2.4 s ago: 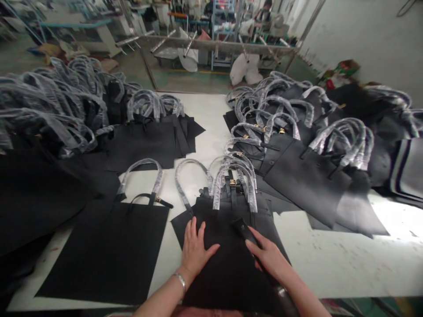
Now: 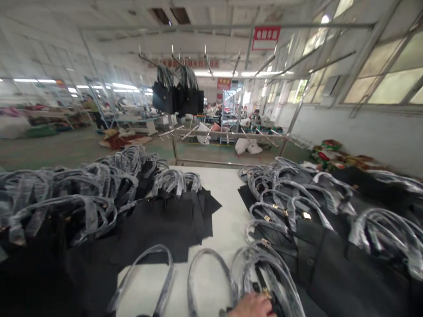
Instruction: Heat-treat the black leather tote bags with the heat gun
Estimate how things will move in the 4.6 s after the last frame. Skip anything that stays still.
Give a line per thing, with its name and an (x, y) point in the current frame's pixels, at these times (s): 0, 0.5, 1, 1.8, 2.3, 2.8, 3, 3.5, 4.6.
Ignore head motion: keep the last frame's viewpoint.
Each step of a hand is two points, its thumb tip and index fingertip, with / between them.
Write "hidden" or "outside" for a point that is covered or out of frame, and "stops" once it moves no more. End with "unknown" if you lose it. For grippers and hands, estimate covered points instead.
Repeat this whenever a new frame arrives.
black leather tote bag panel: (271, 310) outside outside outside outside outside outside outside outside

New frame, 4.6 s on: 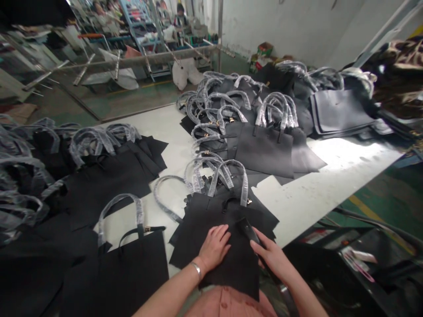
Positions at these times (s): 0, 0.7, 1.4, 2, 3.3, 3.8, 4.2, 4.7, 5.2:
black heat gun with hose: (254, 240) (246, 226) (240, 209) (216, 221) hidden hidden (212, 221) (199, 229) (193, 226)
black leather tote bag panel: (221, 242) (218, 241) (218, 241) (218, 241) (193, 249) (118, 316) (108, 306) stops
left hand: (228, 246)/(232, 235) (228, 243)/(230, 234) (229, 244)/(229, 234) (229, 243)/(228, 238) (179, 234)/(174, 232) (82, 301)/(71, 300) (205, 237)/(200, 224) (218, 249)/(215, 238) (217, 248)/(215, 237)
right hand: (252, 240)/(251, 229) (243, 225)/(245, 215) (234, 211)/(238, 200) (211, 223)/(211, 212) unknown

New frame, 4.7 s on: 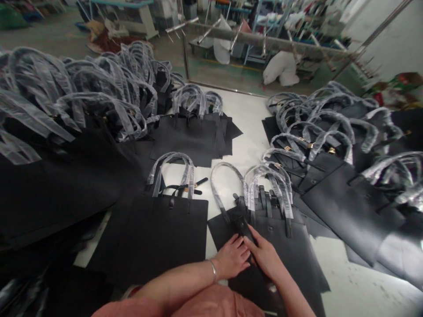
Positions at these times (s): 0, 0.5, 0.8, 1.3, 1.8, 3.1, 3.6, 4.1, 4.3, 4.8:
black heat gun with hose: (249, 237) (243, 228) (274, 238) (296, 246) (325, 254) hidden hidden hidden (288, 274) (282, 271)
black leather tote bag panel: (271, 264) (271, 264) (271, 264) (271, 264) (271, 264) hidden hidden hidden (279, 267) (281, 270)
left hand: (251, 266)/(250, 251) (250, 264)/(251, 252) (250, 263)/(255, 248) (250, 261)/(258, 251) (250, 260)/(259, 250) unknown
right hand: (246, 236)/(246, 225) (239, 226)/(241, 216) (270, 236)/(272, 225) (296, 240)/(295, 232) (322, 238)/(317, 235) unknown

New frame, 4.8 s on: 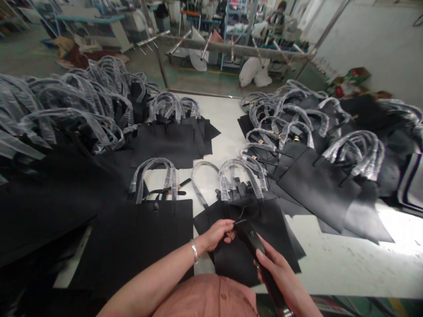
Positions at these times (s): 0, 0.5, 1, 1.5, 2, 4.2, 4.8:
black heat gun with hose: (256, 246) (265, 252) (261, 247) (320, 269) (325, 263) outside (281, 247)
black leather tote bag panel: (250, 242) (247, 238) (249, 236) (255, 241) (253, 240) hidden (257, 248)
left hand: (237, 223)/(238, 230) (246, 234)/(245, 227) (247, 236)/(248, 228) (240, 235)/(240, 223) (240, 235)/(242, 226) unknown
right hand: (256, 244)/(254, 230) (268, 257)/(266, 242) (264, 248)/(261, 234) (316, 258)/(312, 256) (319, 248)/(311, 243) outside (279, 241)/(275, 231)

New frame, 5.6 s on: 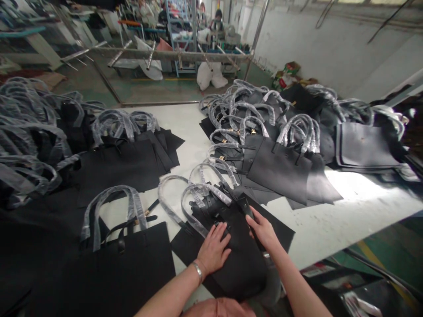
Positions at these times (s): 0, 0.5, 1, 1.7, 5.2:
black heat gun with hose: (250, 217) (252, 208) (257, 207) (242, 243) hidden
black leather tote bag panel: (235, 251) (235, 251) (235, 251) (228, 269) (96, 189)
left hand: (231, 249)/(232, 235) (230, 249)/(232, 235) (229, 249)/(230, 233) (219, 246)/(222, 214) (96, 143)/(69, 129)
right hand: (248, 217)/(249, 208) (246, 196)/(245, 194) (251, 199)/(251, 192) (240, 243)/(237, 230) unknown

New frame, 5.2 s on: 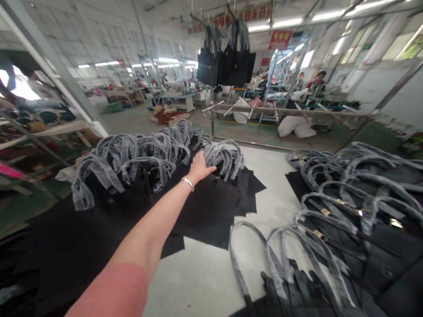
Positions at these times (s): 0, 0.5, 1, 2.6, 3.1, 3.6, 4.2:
black leather tote bag panel: (198, 207) (205, 201) stops
left hand: (216, 173)/(207, 159) (218, 226)/(213, 212) outside outside outside outside outside

